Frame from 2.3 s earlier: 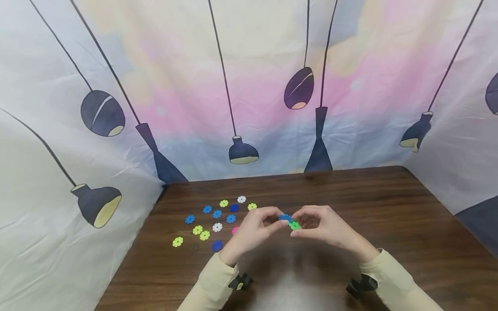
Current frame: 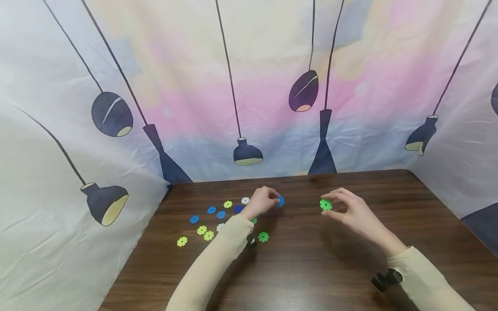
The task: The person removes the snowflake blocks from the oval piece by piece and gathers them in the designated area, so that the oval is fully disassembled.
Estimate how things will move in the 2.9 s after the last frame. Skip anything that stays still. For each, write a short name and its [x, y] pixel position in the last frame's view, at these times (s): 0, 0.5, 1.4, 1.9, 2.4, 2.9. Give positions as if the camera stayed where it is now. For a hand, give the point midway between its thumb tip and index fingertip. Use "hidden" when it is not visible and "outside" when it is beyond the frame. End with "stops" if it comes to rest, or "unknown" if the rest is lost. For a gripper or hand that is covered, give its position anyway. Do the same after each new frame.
green snowflake block: [326, 205] [328, 200] [317, 217] [319, 224] stops
right hand: [316, 206] [320, 202] [309, 220] [310, 227] [310, 228] [314, 212]

